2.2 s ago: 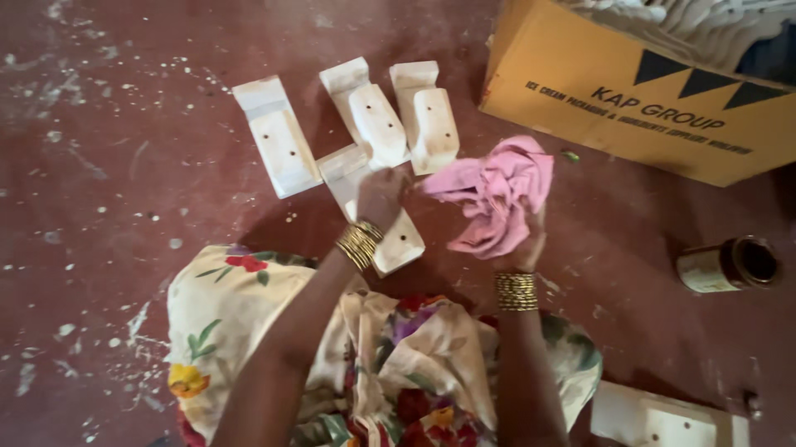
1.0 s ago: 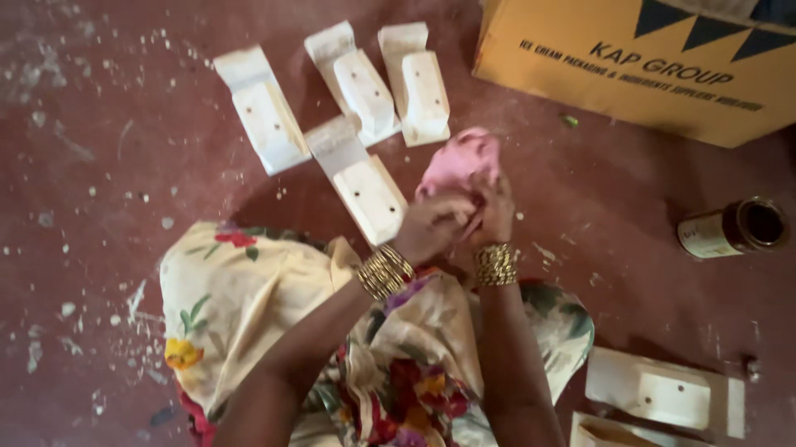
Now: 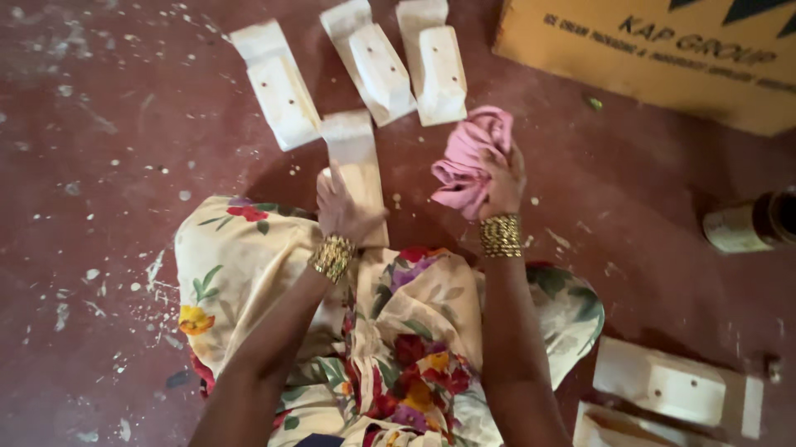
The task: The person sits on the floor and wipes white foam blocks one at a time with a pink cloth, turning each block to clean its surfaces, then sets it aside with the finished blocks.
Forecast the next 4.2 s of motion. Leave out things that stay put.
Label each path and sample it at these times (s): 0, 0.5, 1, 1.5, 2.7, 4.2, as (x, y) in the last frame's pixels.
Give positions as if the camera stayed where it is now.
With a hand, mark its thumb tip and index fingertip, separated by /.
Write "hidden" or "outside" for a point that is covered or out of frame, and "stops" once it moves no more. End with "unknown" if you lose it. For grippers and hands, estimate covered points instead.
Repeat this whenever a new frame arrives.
pink cloth: (471, 161) (490, 167) (454, 156) (461, 142) (412, 201) (434, 231)
white block with two holes: (356, 178) (421, 181) (413, 160) (406, 158) (406, 160) (424, 165)
left hand: (388, 213)/(328, 160) (413, 247)/(385, 175) (419, 212)/(395, 143) (406, 182)/(379, 120) (398, 172)/(372, 112) (421, 185)/(399, 131)
right hand: (484, 151)/(500, 130) (508, 155)/(512, 143) (459, 160)/(481, 134) (461, 138)/(483, 113) (386, 259)/(403, 213) (446, 238)/(431, 218)

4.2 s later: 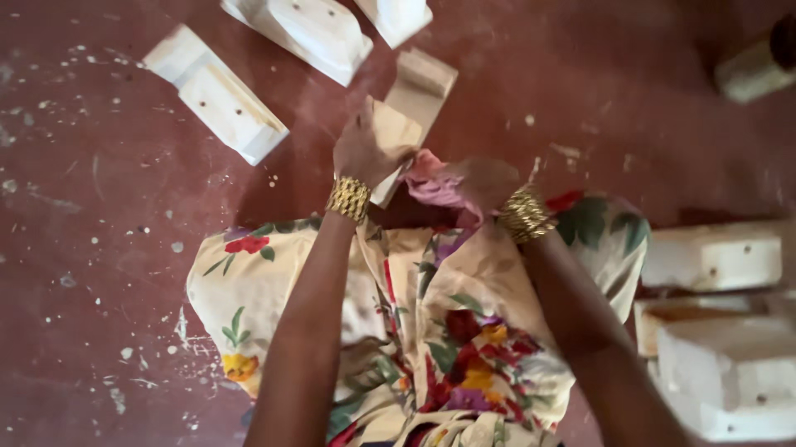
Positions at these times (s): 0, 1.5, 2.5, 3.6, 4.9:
pink cloth: (439, 185) (307, 159) (404, 126) (390, 37) (376, 105)
white block with two holes: (405, 122) (401, 129) (422, 97) (412, 91) (428, 138)
left hand: (410, 144)/(365, 94) (315, 185)/(293, 166) (410, 159)/(405, 133) (396, 69)/(377, 30) (386, 121)/(384, 90)
right hand: (454, 188)/(431, 173) (399, 182)/(409, 121) (437, 120)/(460, 78) (406, 122)/(447, 72) (437, 166)/(415, 114)

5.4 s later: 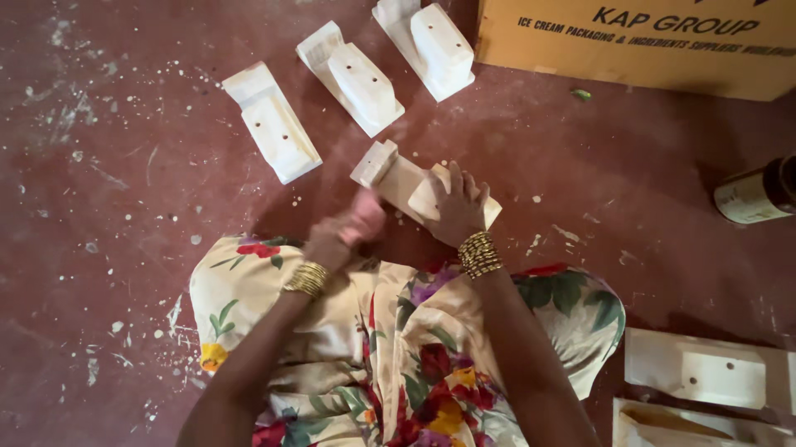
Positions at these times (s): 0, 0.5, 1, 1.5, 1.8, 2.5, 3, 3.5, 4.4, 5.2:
pink cloth: (364, 216) (378, 141) (362, 169) (398, 153) (387, 157) (346, 218) (404, 204) (429, 198) (393, 191) (401, 180)
white block with two holes: (423, 190) (428, 191) (427, 189) (433, 189) (431, 191) (423, 188) (417, 183) (417, 183) (417, 183) (428, 174)
left hand: (352, 232)/(359, 213) (366, 165)/(369, 136) (355, 182)/(361, 176) (385, 177)/(393, 145) (410, 164)/(408, 147) (343, 237)/(345, 208) (399, 198)/(417, 188) (410, 192)/(409, 176) (384, 193)/(397, 186) (402, 211)/(400, 186)
right hand: (419, 212)/(432, 169) (422, 216)/(428, 169) (420, 217)/(428, 169) (417, 214)/(423, 168) (418, 216)/(426, 171) (413, 206)/(424, 162) (406, 247)/(413, 175) (425, 210)/(453, 157) (400, 229)/(419, 169) (425, 202)/(447, 148)

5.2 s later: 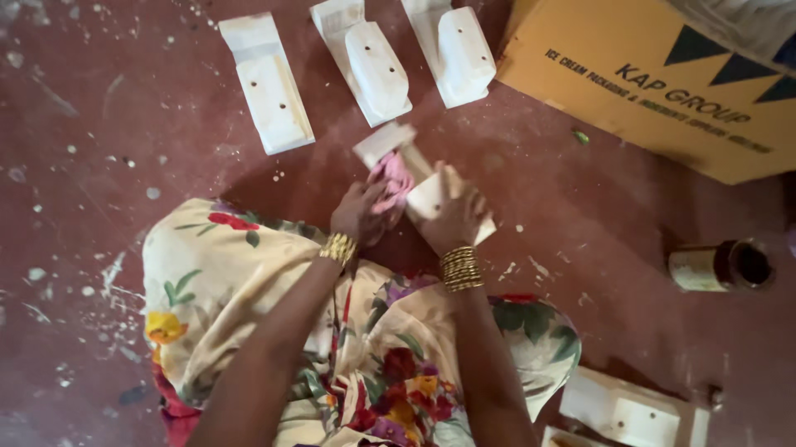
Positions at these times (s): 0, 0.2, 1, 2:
pink cloth: (392, 180) (362, 191) (447, 180) (431, 180)
white block with two holes: (423, 183) (492, 185) (529, 195) (529, 195)
white block with two holes: (363, 61) (363, 61) (363, 61) (389, 131)
left hand: (386, 212)/(389, 186) (363, 217)/(357, 193) (411, 97)/(380, 77) (406, 181)/(379, 129)
right hand: (411, 208)/(447, 161) (470, 199)/(522, 168) (438, 195)/(462, 164) (434, 192)/(437, 169)

